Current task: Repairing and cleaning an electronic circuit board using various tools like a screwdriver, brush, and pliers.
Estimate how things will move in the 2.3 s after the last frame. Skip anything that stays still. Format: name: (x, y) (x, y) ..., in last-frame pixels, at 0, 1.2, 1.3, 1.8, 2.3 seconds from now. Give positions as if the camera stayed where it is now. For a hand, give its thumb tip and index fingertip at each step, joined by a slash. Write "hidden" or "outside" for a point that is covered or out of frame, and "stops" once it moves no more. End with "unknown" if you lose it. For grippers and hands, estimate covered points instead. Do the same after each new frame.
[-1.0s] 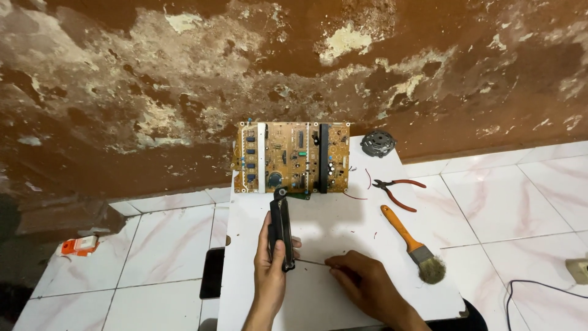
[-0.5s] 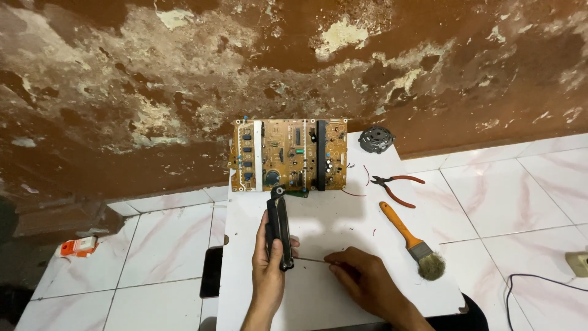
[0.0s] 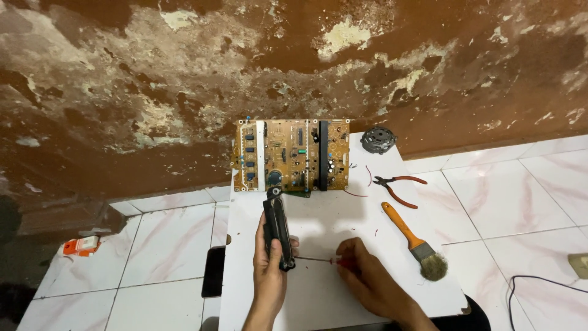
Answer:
right hand: (339, 267)/(337, 257) (339, 268)/(343, 266) (339, 268)/(346, 266) (333, 272)/(344, 275) (334, 274)/(343, 270)

